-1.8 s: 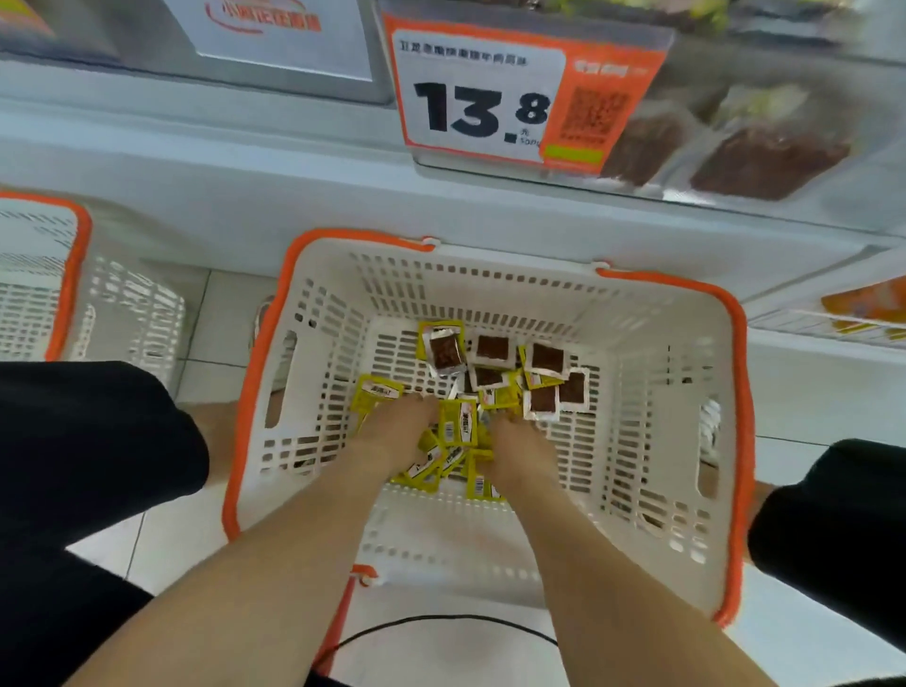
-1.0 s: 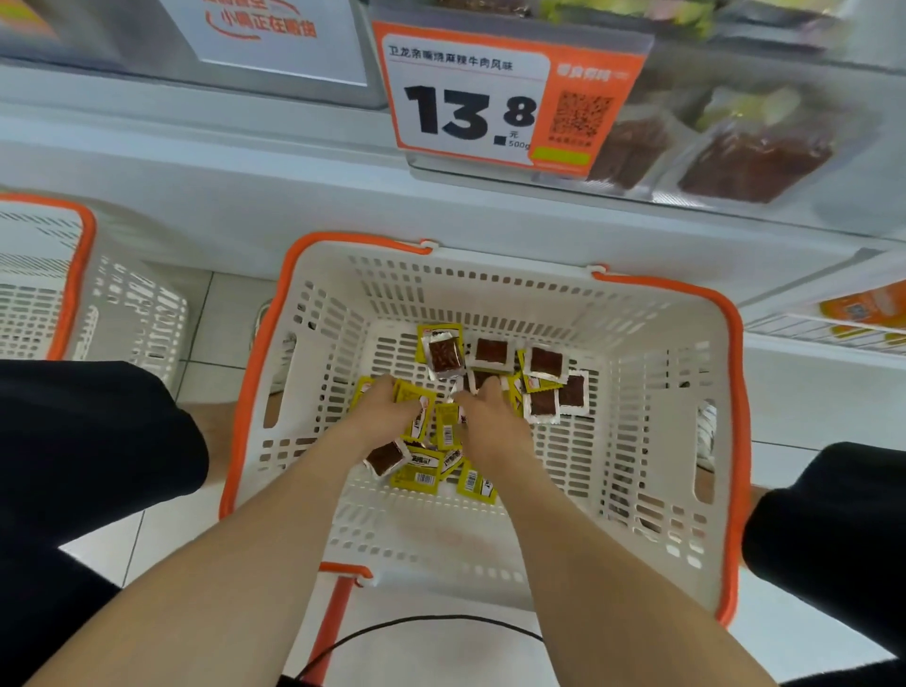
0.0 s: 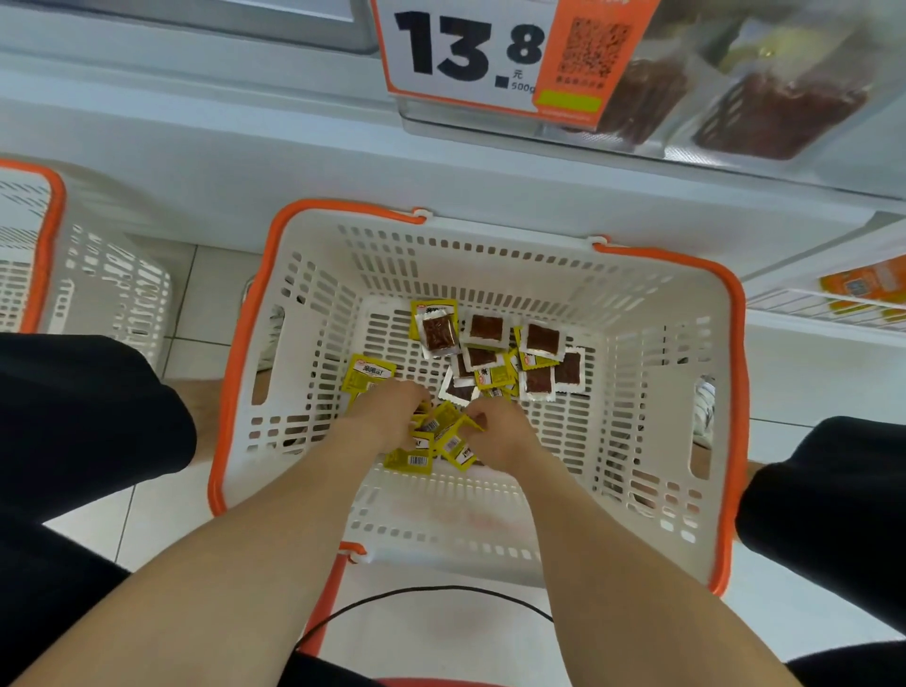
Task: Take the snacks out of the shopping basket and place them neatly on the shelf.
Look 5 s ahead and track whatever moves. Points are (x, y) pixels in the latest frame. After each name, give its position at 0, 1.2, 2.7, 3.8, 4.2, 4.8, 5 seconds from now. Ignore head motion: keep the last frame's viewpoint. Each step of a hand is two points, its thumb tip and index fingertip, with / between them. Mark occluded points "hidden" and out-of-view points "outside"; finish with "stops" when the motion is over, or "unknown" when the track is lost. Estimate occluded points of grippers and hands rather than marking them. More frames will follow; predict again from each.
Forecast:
bunch of yellow snack packets: (436, 425) (435, 363) (426, 340) hidden hidden outside outside
left hand: (410, 446)/(419, 422) (422, 301)/(452, 344) (402, 292)/(420, 314) unknown
right hand: (464, 428)/(463, 432) (439, 354)/(440, 341) (448, 331)/(441, 330) unknown

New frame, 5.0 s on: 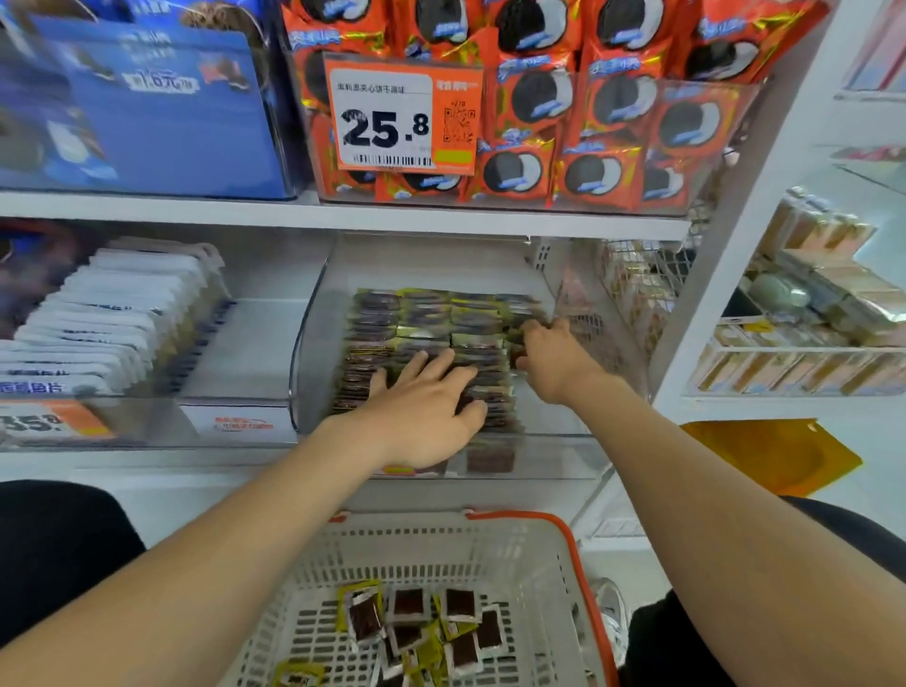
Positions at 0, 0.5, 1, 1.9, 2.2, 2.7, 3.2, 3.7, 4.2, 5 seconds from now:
bunch of yellow snack packets: hidden hidden hidden hidden outside outside outside outside outside (343, 613)
left hand: (485, 397)/(475, 366) (485, 398)/(474, 365) (483, 398)/(475, 369) (346, 656)/(346, 636) outside/(313, 657) outside outside outside/(315, 679) outside (324, 592)/(342, 585)
right hand: (529, 365)/(538, 346) (516, 340)/(550, 314) (515, 347)/(523, 318) (377, 614)/(383, 632) (387, 667)/(395, 672) outside outside outside outside (385, 645)/(362, 620)

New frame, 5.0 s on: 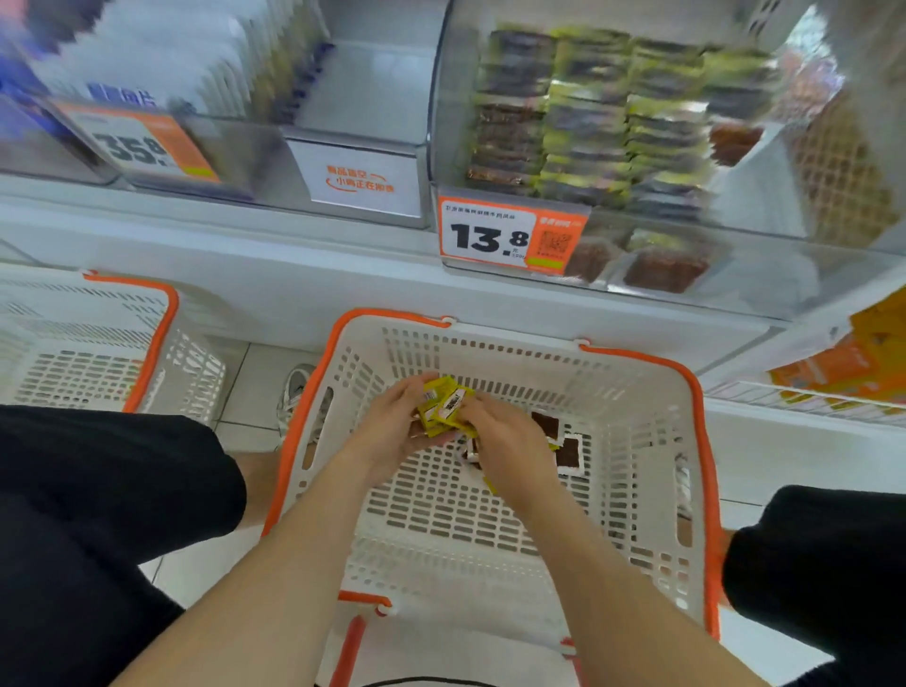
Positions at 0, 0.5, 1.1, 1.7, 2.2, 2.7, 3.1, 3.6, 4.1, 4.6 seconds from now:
bunch of yellow snack packets: (443, 407) (440, 392) (461, 387) (465, 368) (476, 380) (485, 376) (471, 381) (449, 425) (431, 449) (433, 447)
left hand: (428, 385)/(444, 383) (435, 357)/(460, 370) (454, 357)/(470, 353) (452, 384)/(453, 354) (469, 377)/(471, 356) (452, 376)/(483, 362) (481, 377)/(480, 349) (466, 415)/(471, 398) (445, 450)/(448, 430) (440, 447)/(445, 425)
right hand: (480, 441)/(460, 416) (524, 408)/(472, 392) (483, 418)/(454, 382) (509, 360)/(519, 366) (510, 369)/(502, 364) (514, 371)/(516, 355) (482, 389)/(495, 381) (557, 451)/(551, 450) (468, 475)/(483, 408) (493, 424)/(497, 404)

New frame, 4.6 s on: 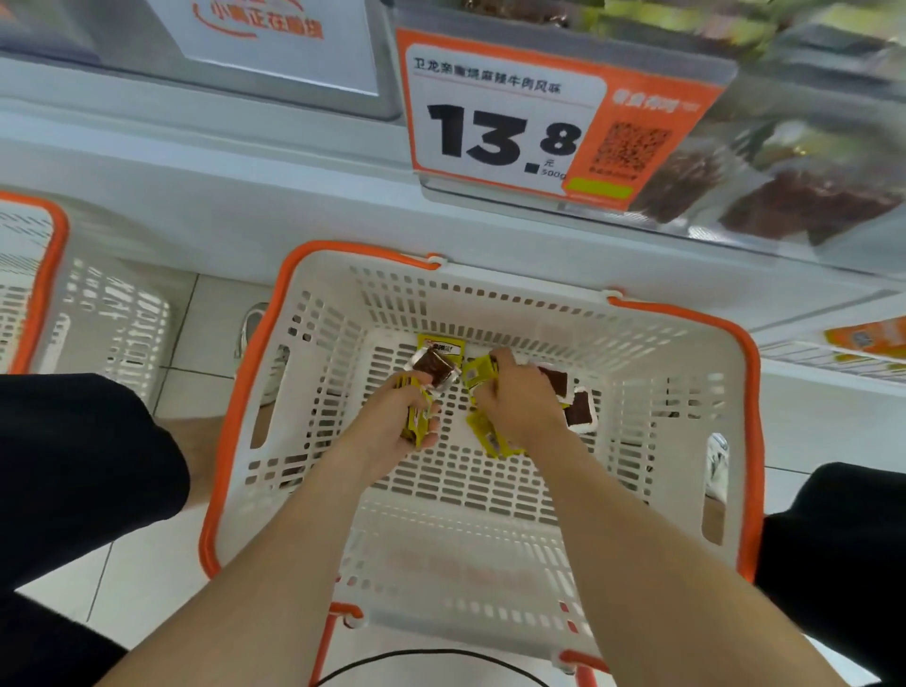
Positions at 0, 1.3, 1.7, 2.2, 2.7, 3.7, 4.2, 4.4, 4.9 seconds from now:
bunch of yellow snack packets: (418, 411) (462, 374) (469, 411) (459, 406) (466, 415) (437, 369) (460, 372) (461, 361) (482, 371)
left hand: (425, 411)/(431, 385) (448, 350)/(446, 332) (468, 347)/(503, 352) (471, 386)/(498, 319) (467, 335)/(523, 342) (449, 332)/(450, 267) (449, 369)/(457, 278) (444, 320)/(449, 268) (473, 329)/(517, 322)
right hand: (489, 383)/(494, 358) (579, 390)/(563, 331) (528, 411)/(515, 348) (509, 397)/(544, 326) (432, 398)/(509, 359) (488, 404)/(529, 376) (507, 388)/(530, 321) (517, 356)/(517, 303) (529, 343)/(532, 301)

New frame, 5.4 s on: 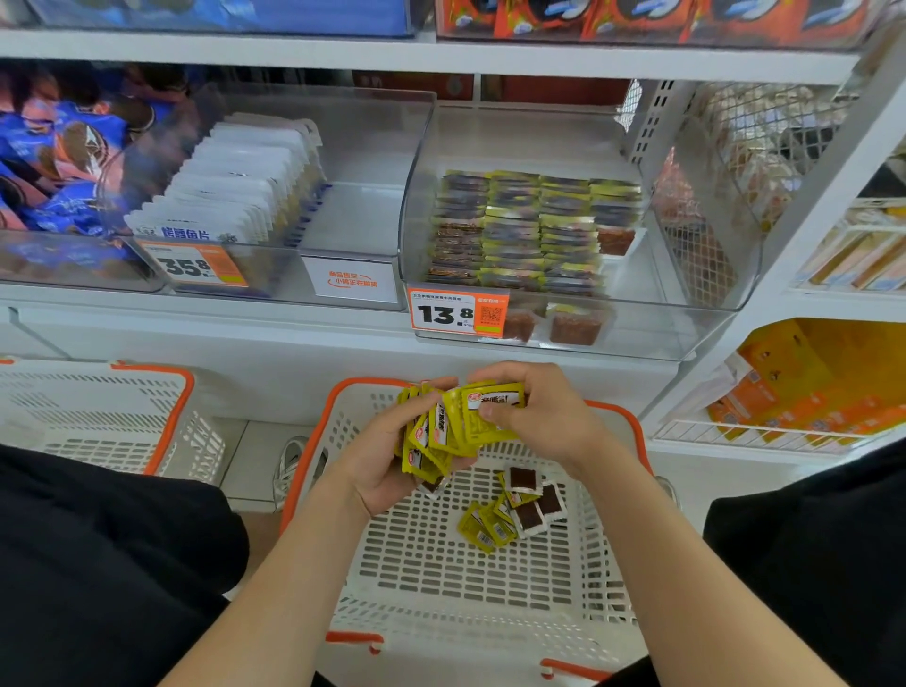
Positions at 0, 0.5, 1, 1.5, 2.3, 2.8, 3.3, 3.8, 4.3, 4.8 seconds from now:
bunch of yellow snack packets: (450, 425) (445, 434) (438, 427) (448, 405) (517, 349) (603, 203) (645, 215) (617, 256) (611, 255) (617, 258)
left hand: (444, 397)/(463, 387) (446, 397)/(472, 412) (453, 409)/(473, 404) (446, 382)/(477, 387) (534, 313)/(545, 299) (566, 204)/(602, 164) (591, 235)/(594, 193) (572, 273)/(585, 250) (571, 273)/(584, 250) (577, 264)/(577, 255)
right hand: (477, 406)/(469, 376) (468, 413)/(450, 407) (449, 424)/(448, 384) (426, 443)/(457, 371) (490, 412)/(545, 310) (559, 250)/(623, 182) (650, 248)/(654, 188) (615, 285)/(620, 236) (618, 265)/(619, 227) (615, 249)/(628, 261)

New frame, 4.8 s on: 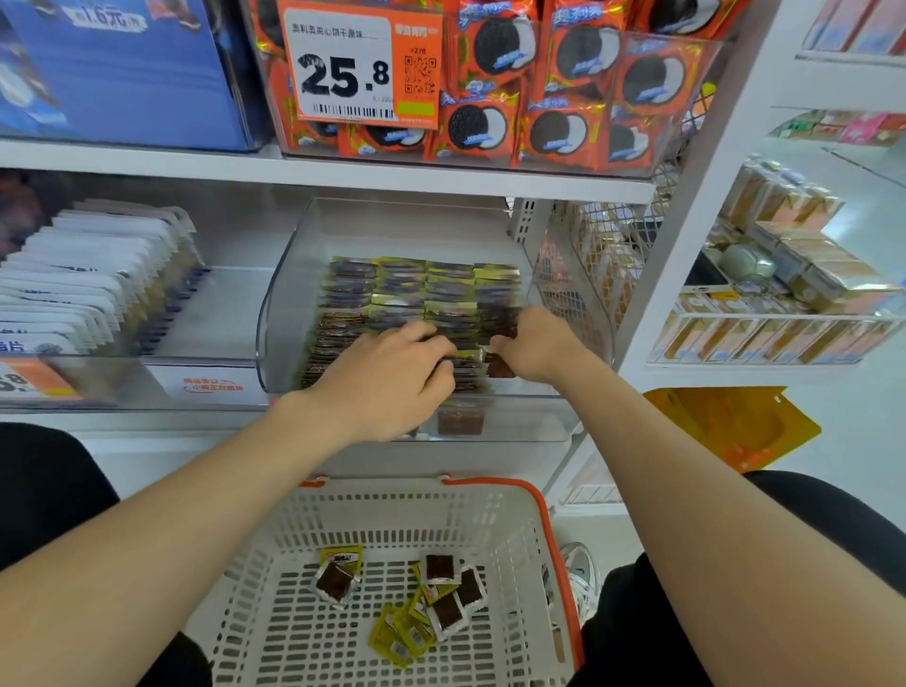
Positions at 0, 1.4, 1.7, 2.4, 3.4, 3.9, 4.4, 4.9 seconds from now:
bunch of yellow snack packets: (405, 632) (405, 632) (409, 639) (415, 633) (370, 598) (328, 511) (321, 369) (347, 357)
left hand: (451, 359)/(456, 345) (346, 620)/(347, 587) (391, 665)/(390, 637) (405, 666)/(393, 639) (380, 604)/(385, 580) (325, 535)/(337, 521) (323, 368)/(344, 367) (341, 352)/(359, 358)
right hand: (494, 336)/(507, 345) (429, 616)/(457, 567) (433, 626)/(458, 578) (428, 630)/(451, 619) (392, 572)/(406, 593) (373, 467)/(388, 497) (366, 366)/(362, 360) (391, 343)/(366, 289)

